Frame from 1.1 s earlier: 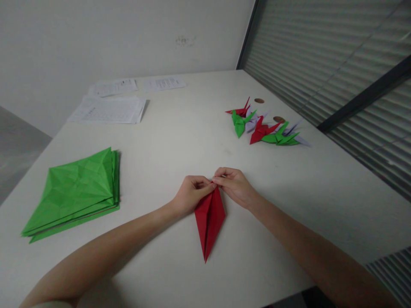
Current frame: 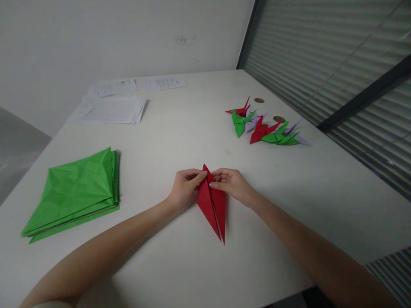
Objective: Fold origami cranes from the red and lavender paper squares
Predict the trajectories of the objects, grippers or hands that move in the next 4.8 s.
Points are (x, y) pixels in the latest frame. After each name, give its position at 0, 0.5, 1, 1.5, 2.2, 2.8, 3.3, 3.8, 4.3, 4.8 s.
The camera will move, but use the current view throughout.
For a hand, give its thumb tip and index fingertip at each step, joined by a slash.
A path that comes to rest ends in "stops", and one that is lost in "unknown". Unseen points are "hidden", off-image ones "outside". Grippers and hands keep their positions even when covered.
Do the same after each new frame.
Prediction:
partly folded red origami paper: (213, 202) (212, 198) (212, 190) (211, 181) (214, 174) (213, 173) (210, 174) stops
left hand: (211, 172)/(209, 178) (208, 169)/(205, 179) (202, 171)/(200, 156) (205, 180)/(208, 177) (214, 196)/(214, 173) (210, 190)/(211, 168) (189, 170)/(188, 174) (185, 174)/(186, 177) (192, 178)/(200, 165) (204, 204)/(213, 180)
right hand: (208, 186)/(210, 179) (208, 187)/(209, 182) (211, 183)/(210, 179) (217, 179)/(212, 177) (220, 195)/(220, 175) (224, 199)/(221, 174) (230, 188)/(222, 174) (230, 189)/(222, 172) (228, 194)/(222, 173) (249, 175)/(238, 164)

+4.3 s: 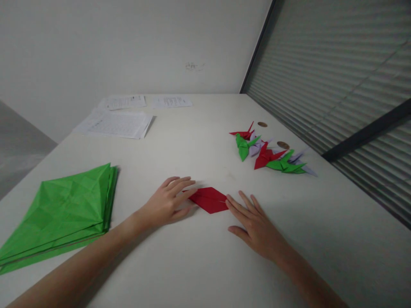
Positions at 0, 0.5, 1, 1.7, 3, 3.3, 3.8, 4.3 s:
partly folded red origami paper: (211, 200) (210, 200) (211, 201) (205, 205) (202, 199) (203, 203) (204, 204) (207, 205)
left hand: (191, 206)/(201, 192) (202, 238)/(214, 210) (203, 239)/(214, 211) (192, 214)/(199, 205) (198, 213)/(201, 210) (200, 217)/(201, 214) (201, 219)/(200, 217) (202, 226)/(209, 218)
right hand: (229, 227)/(223, 201) (253, 207)/(241, 194) (240, 214)/(232, 207) (216, 207)/(212, 207) (208, 216)/(203, 205) (207, 217)/(205, 213) (210, 211)/(208, 214) (211, 206)/(213, 209)

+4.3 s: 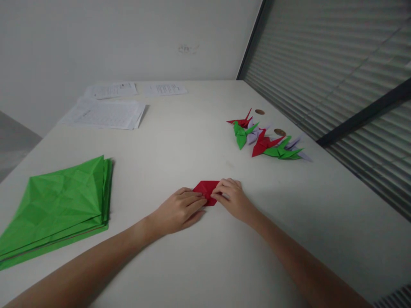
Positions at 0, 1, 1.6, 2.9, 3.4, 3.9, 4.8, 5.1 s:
left hand: (202, 212)/(209, 204) (200, 210)/(201, 211) (201, 211)/(206, 206) (202, 213)/(209, 204) (201, 214)/(209, 204) (199, 214)/(206, 207) (200, 209)/(203, 196) (199, 208)/(204, 200)
right hand: (211, 193)/(213, 197) (210, 187)/(217, 192) (210, 187)/(216, 192) (211, 188)/(220, 192) (213, 186)/(223, 190) (218, 186)/(218, 182) (209, 210)/(200, 199) (207, 207)/(204, 203)

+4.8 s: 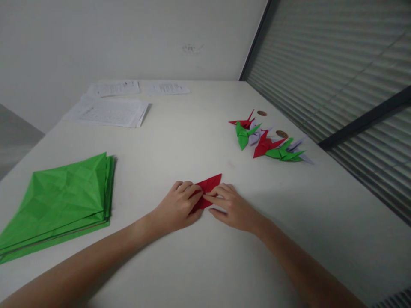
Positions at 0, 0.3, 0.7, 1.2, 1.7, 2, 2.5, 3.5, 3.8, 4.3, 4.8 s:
left hand: (201, 208)/(204, 196) (200, 207)/(206, 199) (204, 208)/(205, 201) (205, 218)/(211, 205) (202, 211)/(207, 207) (203, 214)/(210, 208) (203, 213)/(210, 206) (202, 210)/(202, 211) (201, 210)/(210, 206) (202, 211)/(213, 203) (203, 216)/(210, 209)
right hand: (210, 210)/(202, 199) (209, 206)/(205, 202) (210, 203)/(208, 205) (213, 197)/(214, 199) (213, 204)/(213, 206) (212, 198)/(213, 202) (214, 196)/(216, 199) (213, 193)/(219, 197) stops

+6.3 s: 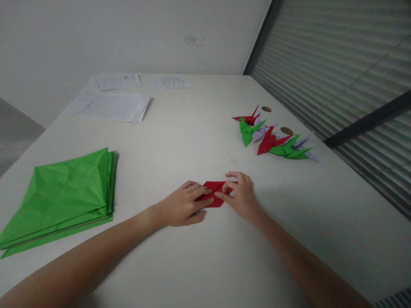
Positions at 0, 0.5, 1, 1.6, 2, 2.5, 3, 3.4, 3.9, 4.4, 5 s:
partly folded red origami paper: (214, 193) (215, 193) (215, 193) (212, 194) (209, 192) (213, 193) (207, 196) (208, 187) (210, 185) stops
left hand: (206, 213)/(216, 202) (204, 212)/(215, 202) (204, 212)/(216, 201) (208, 215)/(212, 200) (206, 201)/(212, 193) (211, 217)/(217, 202) (211, 220)/(213, 198) (204, 199)/(206, 196) (206, 199)/(209, 198) (206, 199)/(208, 198) (205, 194)/(205, 196)
right hand: (217, 191)/(224, 195) (217, 191)/(226, 193) (219, 191)/(230, 191) (215, 207)/(209, 195) (210, 209)/(209, 195) (218, 193)/(213, 178) (228, 193)/(209, 188) (212, 201)/(208, 194) (217, 191)/(214, 193) (215, 198)/(212, 195) (213, 190)/(212, 193)

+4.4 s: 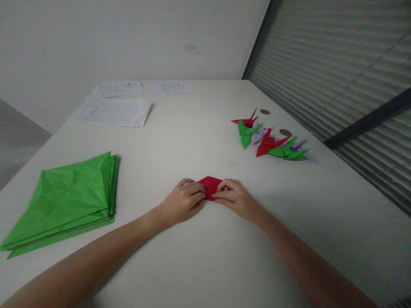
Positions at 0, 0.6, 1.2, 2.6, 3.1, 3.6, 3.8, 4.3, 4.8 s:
left hand: (205, 200)/(208, 200) (204, 196)/(205, 198) (205, 198)/(203, 202) (205, 202)/(202, 206) (205, 204)/(212, 195) (207, 204)/(215, 196) (206, 204)/(212, 198) (205, 204)/(207, 202) (208, 210)/(213, 192)
right hand: (215, 199)/(212, 197) (213, 192)/(211, 195) (214, 185)/(219, 190) (215, 184)/(220, 190) (214, 185)/(221, 190) (214, 185)/(222, 190) (215, 184)/(224, 189) (220, 182)/(230, 187) (220, 184)/(230, 190)

